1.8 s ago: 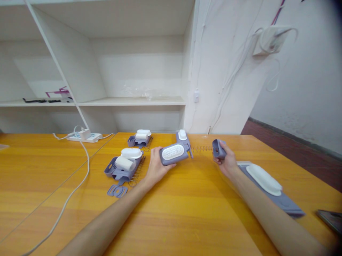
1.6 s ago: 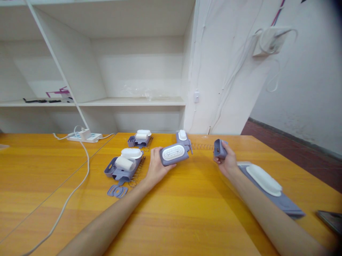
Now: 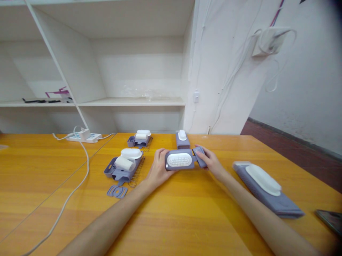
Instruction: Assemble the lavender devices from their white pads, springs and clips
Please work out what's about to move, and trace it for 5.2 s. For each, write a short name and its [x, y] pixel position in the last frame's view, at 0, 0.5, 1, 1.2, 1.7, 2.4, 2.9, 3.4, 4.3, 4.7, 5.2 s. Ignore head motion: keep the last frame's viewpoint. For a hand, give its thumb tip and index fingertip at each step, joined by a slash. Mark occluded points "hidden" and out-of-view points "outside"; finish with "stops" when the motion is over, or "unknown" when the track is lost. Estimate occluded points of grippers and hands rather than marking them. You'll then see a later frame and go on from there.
lavender device body with white pad: [180, 160] [180, 159] [180, 160] [180, 160] [181, 161] [182, 162] [183, 164] [183, 163] [183, 161] [199, 147] [213, 147]
lavender end cap: [200, 157] [200, 158] [200, 158] [200, 158] [200, 159] [199, 160] [200, 160] [201, 159] [198, 159] [212, 158] [227, 156]
left hand: [176, 170]/[170, 151] [176, 170]/[171, 151] [177, 171]/[172, 151] [177, 171]/[173, 150] [177, 172]/[174, 150] [179, 175]/[176, 153] [180, 177]/[176, 154] [180, 176]/[176, 153] [180, 173]/[175, 152] [179, 168]/[171, 149] [178, 168]/[173, 151]
right hand: [198, 152]/[195, 147] [199, 152]/[197, 150] [194, 155]/[195, 150] [194, 156]/[197, 149] [195, 156]/[195, 152] [195, 156]/[194, 154] [196, 155]/[195, 153] [196, 155]/[195, 153] [199, 156]/[199, 149] [214, 151]/[213, 152] [219, 148]/[228, 152]

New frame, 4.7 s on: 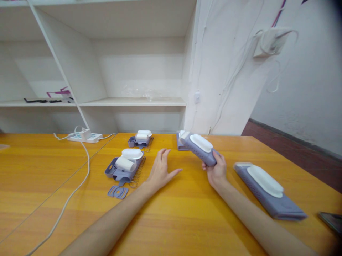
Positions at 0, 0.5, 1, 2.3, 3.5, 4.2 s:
lavender device body with white pad: [200, 147] [214, 148] [207, 145] [217, 139] [227, 142] [227, 142]
lavender end cap: [213, 159] [228, 156] [215, 151] [234, 150] stops
white oval pad: [132, 153] [132, 153] [132, 153] [132, 153] [132, 153] [140, 153]
left hand: [180, 169]/[172, 150] [179, 169]/[174, 152] [178, 168]/[174, 152] [177, 169]/[175, 153] [178, 169]/[175, 168] [149, 155]/[136, 147]
right hand: [215, 152]/[214, 153] [220, 148]/[229, 153] [205, 153]/[224, 146] [211, 145]/[214, 145] [187, 180]/[183, 170] [188, 179]/[184, 171]

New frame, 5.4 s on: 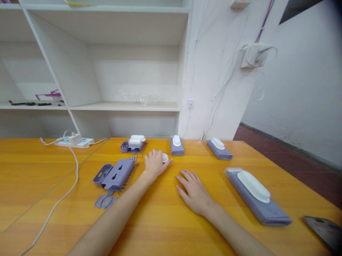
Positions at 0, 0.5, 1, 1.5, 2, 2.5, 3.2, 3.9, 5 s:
lavender device body with keyhole slots: [119, 173] [121, 174] [127, 162] [178, 185] [175, 186] [176, 186] [179, 191] [179, 191] [172, 175]
white roller: [152, 165] [152, 165] [152, 165] [152, 165] [152, 165] [155, 164] [180, 171] [181, 174] [188, 174]
clear plastic cap: hidden [155, 163] [155, 163] [155, 163] [155, 163] [165, 165] [188, 171] [185, 163] [187, 164]
metal coil spring: [129, 179] [129, 179] [129, 179] [129, 179] [136, 170] [112, 178] stops
left hand: [169, 159]/[161, 153] [134, 165]/[126, 162] [139, 158]/[132, 149] [188, 195]/[187, 178] [162, 179]/[155, 178] [161, 164]/[154, 156] [187, 169]/[183, 171] [185, 178]/[179, 167] [173, 188]/[171, 166]
right hand: [179, 187]/[176, 177] [179, 187]/[176, 178] [179, 187]/[176, 178] [199, 166]/[193, 166] [187, 176]/[182, 174] [182, 182]/[179, 171] [187, 183]/[187, 171] [190, 179]/[184, 167] [188, 173]/[188, 164]

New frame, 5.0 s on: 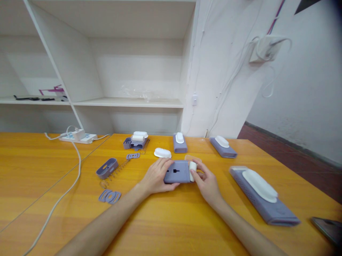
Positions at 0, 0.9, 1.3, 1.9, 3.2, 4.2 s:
lavender device body with keyhole slots: [176, 172] [175, 173] [175, 172] [176, 173] [172, 165] [171, 163]
white roller: [192, 171] [191, 172] [191, 173] [191, 173] [187, 161] [185, 159]
clear plastic cap: [190, 159] [190, 159] [190, 159] [190, 159] [190, 159] [197, 164]
left hand: [177, 185]/[175, 162] [176, 186]/[174, 162] [176, 184]/[174, 161] [175, 184]/[173, 163] [173, 177]/[165, 157] [173, 174]/[165, 155]
right hand: [193, 170]/[192, 161] [191, 180]/[190, 160] [187, 184]/[191, 160] [187, 183]/[190, 160] [204, 164]/[208, 154] [196, 165]/[200, 159]

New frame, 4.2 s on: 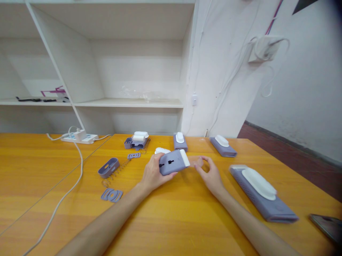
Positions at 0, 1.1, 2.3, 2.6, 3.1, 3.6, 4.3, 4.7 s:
lavender device body with keyhole slots: [172, 162] [177, 171] [174, 166] [177, 169] [175, 170] [175, 169] [175, 169] [176, 172]
white oval pad: [162, 151] [162, 151] [162, 151] [162, 151] [162, 151] [163, 155] [161, 150] [174, 162]
white roller: [185, 158] [191, 171] [186, 162] stops
clear plastic cap: [197, 162] [193, 171] [188, 162] [189, 164] [190, 163] stops
left hand: [173, 173]/[165, 155] [177, 185]/[174, 163] [177, 176]/[170, 157] [180, 176]/[174, 165] [161, 157]/[164, 150] [160, 161]/[160, 156] [157, 150]/[154, 151] [169, 163]/[171, 161]
right hand: [196, 164]/[200, 158] [194, 167]/[197, 164] [187, 172]/[187, 162] [189, 174]/[187, 167] [186, 179]/[180, 172] [186, 178]/[180, 171] [186, 178]/[180, 171] [187, 178]/[184, 170]

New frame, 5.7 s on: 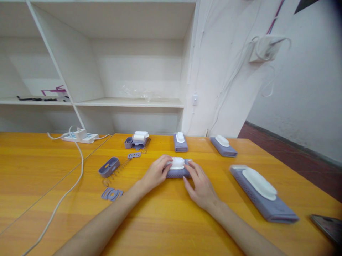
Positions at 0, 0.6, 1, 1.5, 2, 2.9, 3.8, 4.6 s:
lavender device body with keyhole slots: [177, 172] [175, 170] [176, 175] [178, 176] [177, 173] [178, 171] [178, 170] [180, 165]
white oval pad: [176, 163] [172, 160] [173, 163] [175, 166] [176, 162] [177, 161] [178, 161] [180, 157]
white roller: hidden [187, 174] [182, 185] [181, 184] [180, 182] [180, 181] [180, 181] [184, 174]
clear plastic cap: hidden [188, 175] [182, 187] [182, 186] [180, 184] [180, 183] [180, 184] [184, 177]
flat lavender clip: [112, 194] [112, 194] [112, 194] [112, 194] [112, 194] [112, 194] [112, 194] [191, 208]
flat lavender clip: [135, 155] [135, 155] [135, 155] [135, 155] [135, 155] [134, 162] [136, 154] [136, 154]
left hand: [170, 164]/[175, 162] [166, 161]/[166, 156] [182, 186]/[172, 154] [184, 194]/[176, 155] [179, 189]/[174, 154] [154, 161]/[151, 161] [150, 181]/[144, 172] [186, 226]/[191, 227]
right hand: [187, 178]/[184, 166] [188, 177]/[187, 165] [180, 192]/[182, 166] [180, 191]/[181, 166] [181, 188]/[177, 169] [182, 187]/[180, 179] [182, 187]/[181, 178] [192, 176]/[187, 168]

